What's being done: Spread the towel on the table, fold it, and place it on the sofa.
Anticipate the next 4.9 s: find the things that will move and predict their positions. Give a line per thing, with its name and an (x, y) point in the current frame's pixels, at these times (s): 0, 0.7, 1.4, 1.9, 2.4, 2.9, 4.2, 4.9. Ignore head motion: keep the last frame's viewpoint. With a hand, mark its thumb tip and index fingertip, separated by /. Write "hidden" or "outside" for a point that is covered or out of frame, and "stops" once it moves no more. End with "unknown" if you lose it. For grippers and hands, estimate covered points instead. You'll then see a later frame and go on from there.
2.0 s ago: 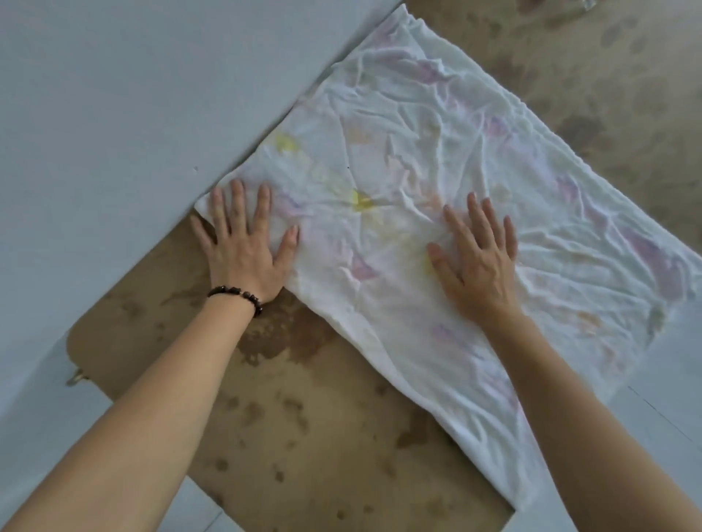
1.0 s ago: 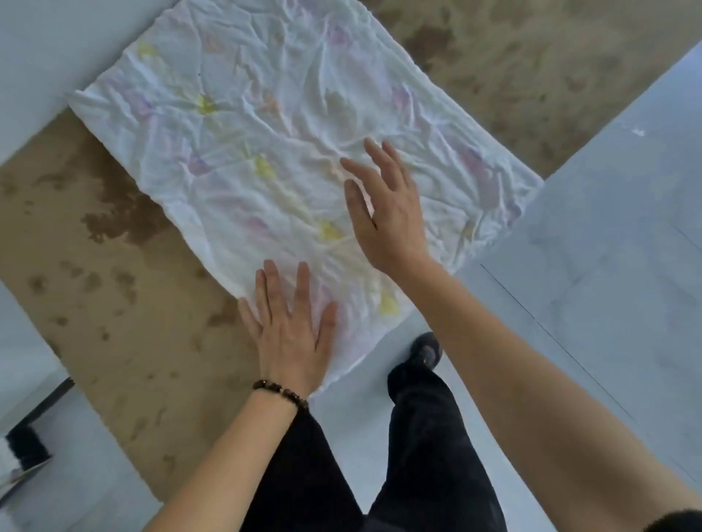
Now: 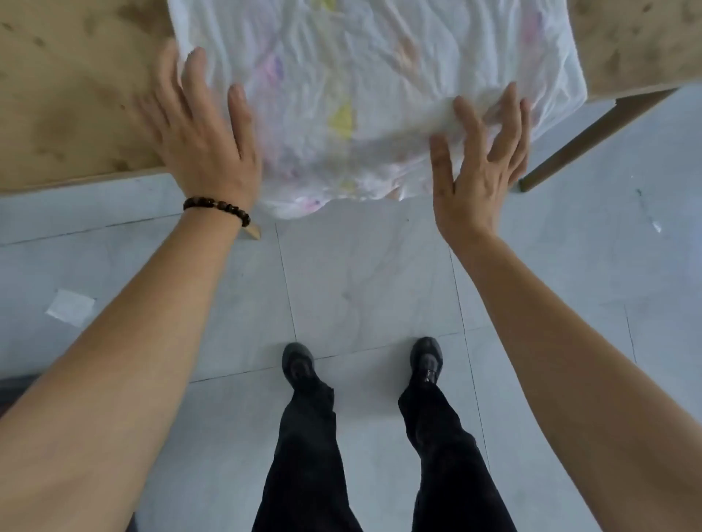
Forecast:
white towel with pastel patches: (373, 60) (364, 97) (397, 18) outside outside outside outside outside
left hand: (230, 80)/(194, 54) (318, 221)/(306, 217) (316, 326)/(314, 314) (219, 218)/(219, 201) outside outside outside (187, 39)/outside
right hand: (440, 133)/(460, 102) (448, 192)/(454, 190) (620, 259)/(587, 253) outside outside outside outside (539, 4)/outside

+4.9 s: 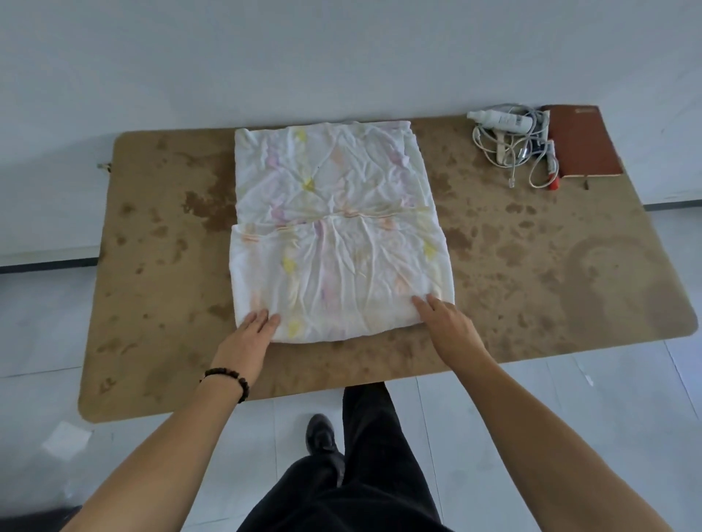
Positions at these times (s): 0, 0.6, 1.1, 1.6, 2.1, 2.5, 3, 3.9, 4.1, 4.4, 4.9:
white towel with pastel patches: (338, 234) (332, 326) (341, 252) (338, 241) (338, 241) (338, 241) (335, 247) (275, 248) stops
left hand: (249, 340)/(274, 308) (218, 405)/(216, 427) (222, 209)/(231, 207) (306, 241)/(283, 216) (306, 240)/(282, 216) (314, 238)/(285, 213) (392, 274)/(374, 244) (250, 310)/(260, 312) (231, 279)/(207, 274) (272, 270)/(242, 253) (273, 265)/(244, 249)
right hand: (436, 326)/(418, 293) (491, 393)/(478, 394) (445, 188)/(449, 204) (370, 241)/(382, 209) (376, 233)/(389, 206) (416, 217)/(442, 205) (414, 203)/(414, 217) (240, 199)/(251, 188) (293, 208)/(282, 199) (258, 233)/(241, 221) (249, 195)/(250, 177)

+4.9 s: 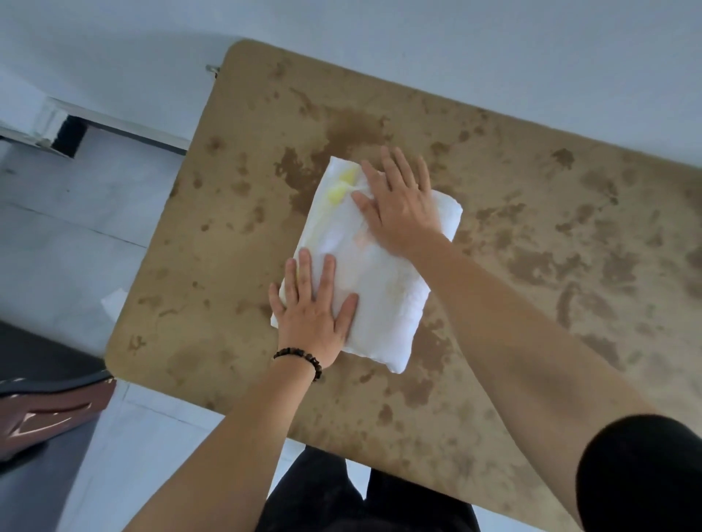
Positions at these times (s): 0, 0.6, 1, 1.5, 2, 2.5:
white towel with pastel patches: (367, 264) (377, 274) (280, 345) outside outside outside
left hand: (351, 295)/(325, 256) (360, 254)/(335, 264) (195, 345)/(182, 335) outside outside outside
right hand: (359, 193)/(369, 163) (408, 283)/(412, 280) (332, 322)/(335, 288) outside outside outside

